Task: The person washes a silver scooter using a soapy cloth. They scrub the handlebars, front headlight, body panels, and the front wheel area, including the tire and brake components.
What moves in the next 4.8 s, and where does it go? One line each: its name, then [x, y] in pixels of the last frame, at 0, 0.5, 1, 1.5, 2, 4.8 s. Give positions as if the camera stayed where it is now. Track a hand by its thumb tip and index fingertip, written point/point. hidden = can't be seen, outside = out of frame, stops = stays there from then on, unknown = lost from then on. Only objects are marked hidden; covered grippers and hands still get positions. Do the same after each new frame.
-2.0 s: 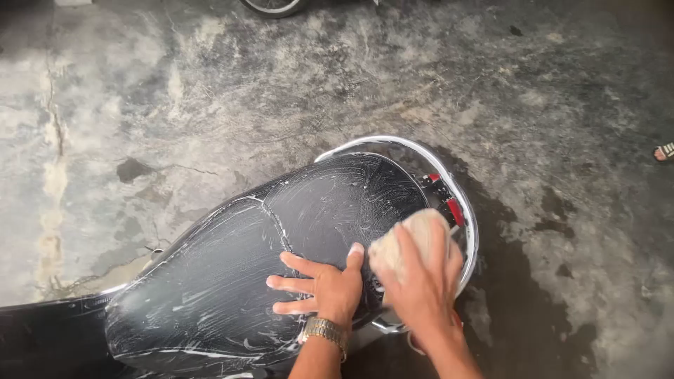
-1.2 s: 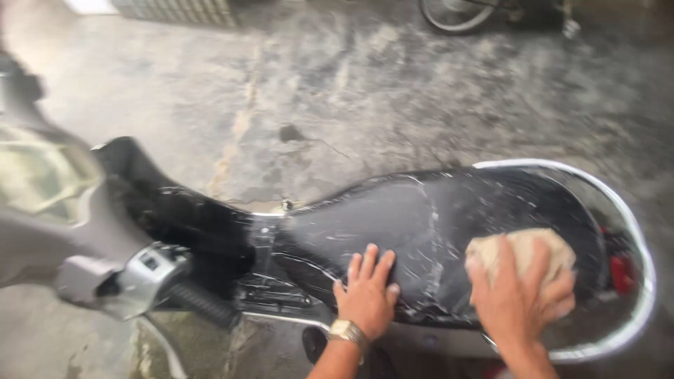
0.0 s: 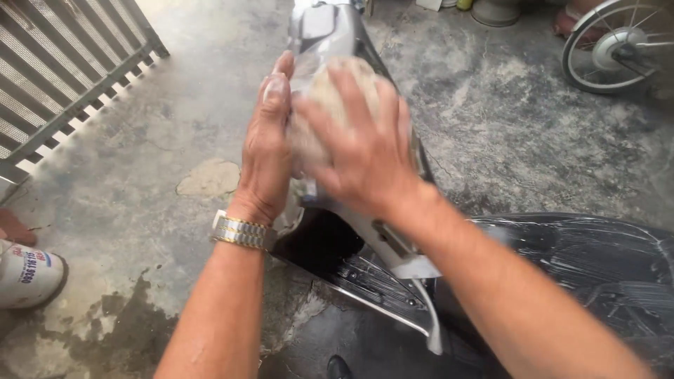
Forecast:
beige soapy cloth: [335, 111] [266, 87] [374, 163] [394, 200] [392, 177] [357, 122]
silver scooter handlebar with dashboard: [353, 158] [353, 158] [349, 129] [351, 131] [352, 116] [367, 77]
left hand: [277, 81]/[289, 53] [159, 111]/[205, 82] [323, 112]/[317, 82] [320, 108]/[312, 79] [321, 109]/[311, 83] [370, 274]/[352, 259]
right hand: [297, 148]/[298, 101] [226, 108]/[257, 93] [349, 198]/[374, 149] [365, 231]/[387, 187] [368, 191]/[409, 146] [367, 181]/[336, 129]

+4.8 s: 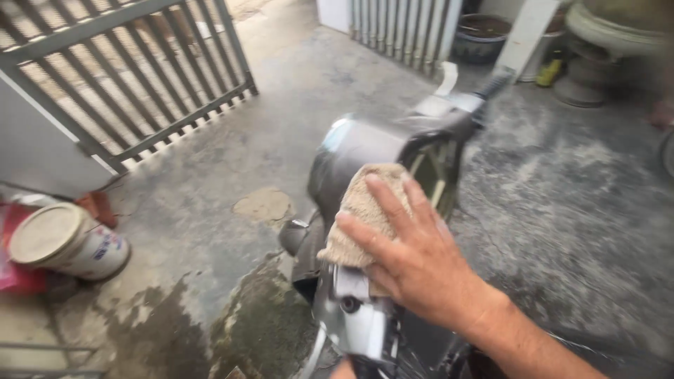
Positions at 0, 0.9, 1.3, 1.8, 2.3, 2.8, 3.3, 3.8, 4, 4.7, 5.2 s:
beige soapy cloth: [369, 214] [328, 130] [309, 137] [421, 170] [486, 164] [499, 204] [503, 191] [520, 164] [546, 190] [484, 128] [449, 110]
silver scooter handlebar with dashboard: [405, 158] [443, 142] [433, 140] [410, 144] [426, 138] [442, 149] [443, 149] [442, 145] [442, 144] [438, 146] [429, 151]
left hand: [354, 360]/[345, 337] [271, 171]/[274, 172] [274, 175]/[271, 157] [289, 185]/[309, 144] [315, 178]/[311, 138] [428, 167]/[405, 108] [455, 146]/[410, 89] [453, 145]/[412, 90] [456, 140]/[411, 85] [444, 118]/[412, 89] [421, 95]/[408, 88]
right hand: [370, 267]/[345, 219] [303, 134]/[315, 137] [292, 152]/[306, 141] [395, 178]/[420, 149] [453, 166]/[480, 154] [487, 200]/[518, 202] [489, 193]/[524, 178] [529, 170]/[528, 180] [557, 188]/[549, 203] [477, 122]/[471, 119] [451, 106]/[452, 88]

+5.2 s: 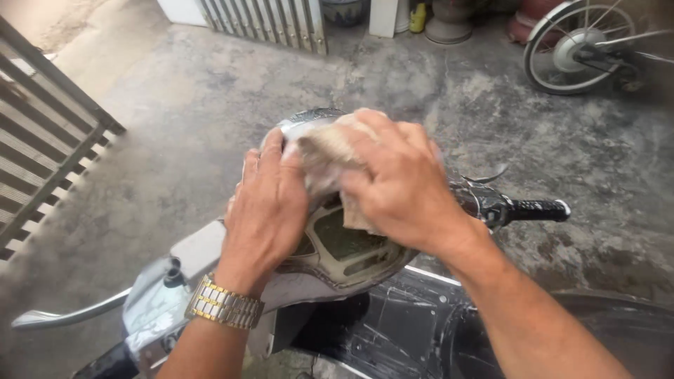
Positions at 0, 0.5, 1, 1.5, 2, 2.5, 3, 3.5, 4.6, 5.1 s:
beige soapy cloth: [339, 158] [247, 173] [444, 220] [361, 203] [403, 208] [373, 283] [363, 241] [220, 200] [175, 287] [299, 211]
silver scooter handlebar with dashboard: [335, 211] [354, 190] [350, 198] [339, 191] [338, 191] [334, 200] [330, 188] [320, 195] [323, 215] [289, 233]
left hand: [291, 154]/[273, 134] [107, 142]/[130, 100] [340, 197]/[282, 144] [308, 170]/[281, 137] [200, 265]/[189, 230] [192, 271]/[189, 239] [187, 267]/[190, 242] [162, 287]/[188, 251] outside/[70, 246] [82, 291]/[137, 263]
right hand: [340, 157]/[331, 121] [223, 206]/[238, 209] [410, 239]/[432, 208] [334, 249]/[344, 203] [363, 244]/[398, 207] [333, 315]/[335, 316] [351, 295]/[346, 249] [192, 231]/[245, 239] [164, 320]/[151, 284] [307, 215]/[299, 172]

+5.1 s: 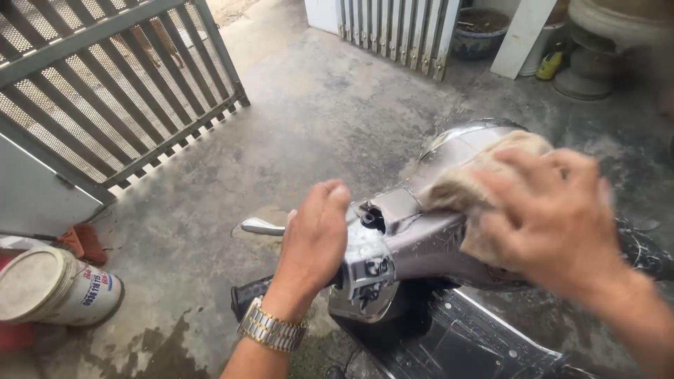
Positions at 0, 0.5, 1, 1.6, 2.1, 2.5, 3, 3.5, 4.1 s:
beige soapy cloth: [484, 189] [484, 165] [545, 155] [572, 203] [566, 192] [580, 190] [584, 195] [579, 198] [594, 210]
silver scooter handlebar with dashboard: [490, 200] [510, 204] [502, 196] [508, 199] [522, 194] [532, 195] [528, 194] [524, 196] [508, 194]
left hand: [338, 190]/[349, 189] [352, 221]/[366, 217] [388, 212]/[371, 195] [482, 268]/[436, 164] [486, 214]/[443, 168] [493, 218]/[447, 167] [500, 218]/[453, 164] [502, 218]/[458, 168] [505, 233]/[470, 176]
right hand: [496, 194]/[494, 159] [493, 155]/[478, 143] [546, 171]/[558, 165] [554, 217]/[575, 190] [561, 204]/[575, 168] [586, 188]/[602, 211] [598, 195]/[599, 182] [591, 195]/[595, 181] [598, 222]/[621, 210]

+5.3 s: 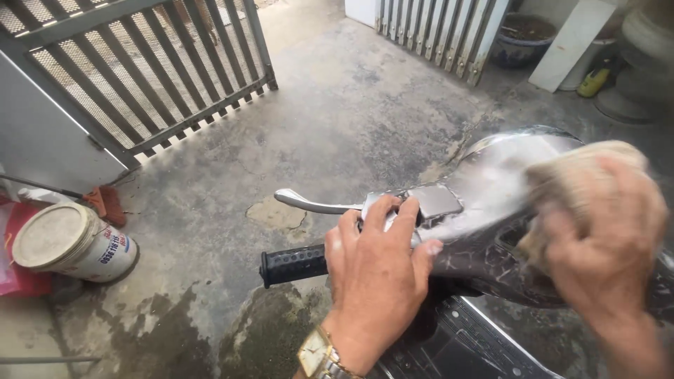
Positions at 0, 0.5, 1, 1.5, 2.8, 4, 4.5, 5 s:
beige soapy cloth: [577, 192] [490, 211] [356, 233] [509, 221] [609, 279] [594, 237] [655, 168] [530, 145]
silver scooter handlebar with dashboard: [516, 216] [572, 199] [563, 208] [575, 202] [584, 212] [575, 198] [574, 198] [602, 211]
left hand: [432, 245]/[414, 203] [434, 246]/[423, 218] [342, 272]/[310, 252] [325, 283]/[302, 260] [478, 297]/[485, 178] [473, 296]/[482, 181] [480, 291]/[488, 182] [471, 294]/[451, 153]
right hand: [539, 212]/[565, 183] [483, 224]/[490, 182] [348, 260]/[350, 223] [501, 252]/[518, 217] [580, 286]/[662, 276] [600, 266]/[628, 232] [637, 145]/[620, 178] [465, 167]/[458, 163]

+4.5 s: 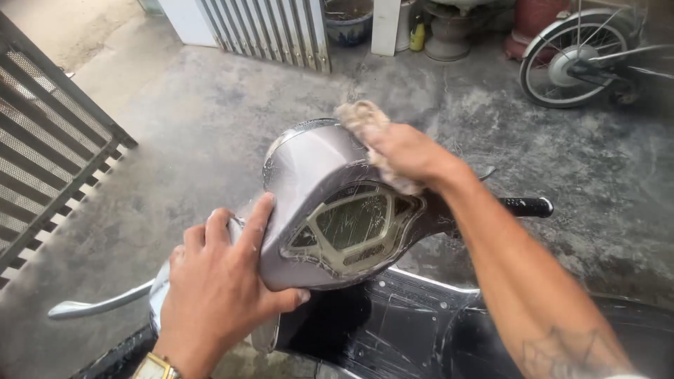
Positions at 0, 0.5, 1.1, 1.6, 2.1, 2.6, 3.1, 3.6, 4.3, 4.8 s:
beige soapy cloth: [374, 142] [296, 153] [434, 183] [447, 184] [524, 202] [505, 230] [425, 270] [370, 160] [263, 186] [308, 255]
silver scooter handlebar with dashboard: [337, 189] [361, 191] [353, 195] [358, 187] [352, 191] [349, 195] [352, 197] [343, 198] [354, 207] [346, 199]
left hand: [309, 305]/[269, 205] [306, 310]/[219, 195] [307, 303]/[251, 201] [310, 292]/[257, 208] [312, 299]/[255, 208] [313, 313]/[254, 212] [313, 313]/[256, 211] [312, 313]/[256, 213] [280, 266]/[174, 190] [248, 243]/[198, 183]
right hand: [352, 130]/[359, 159] [236, 204]/[245, 194] [441, 179]/[442, 190] [455, 196]/[455, 192] [528, 192]/[520, 206] [509, 227]/[506, 227] [436, 249]/[424, 255] [374, 178]/[377, 136] [233, 228]/[240, 217] [315, 291]/[317, 245]

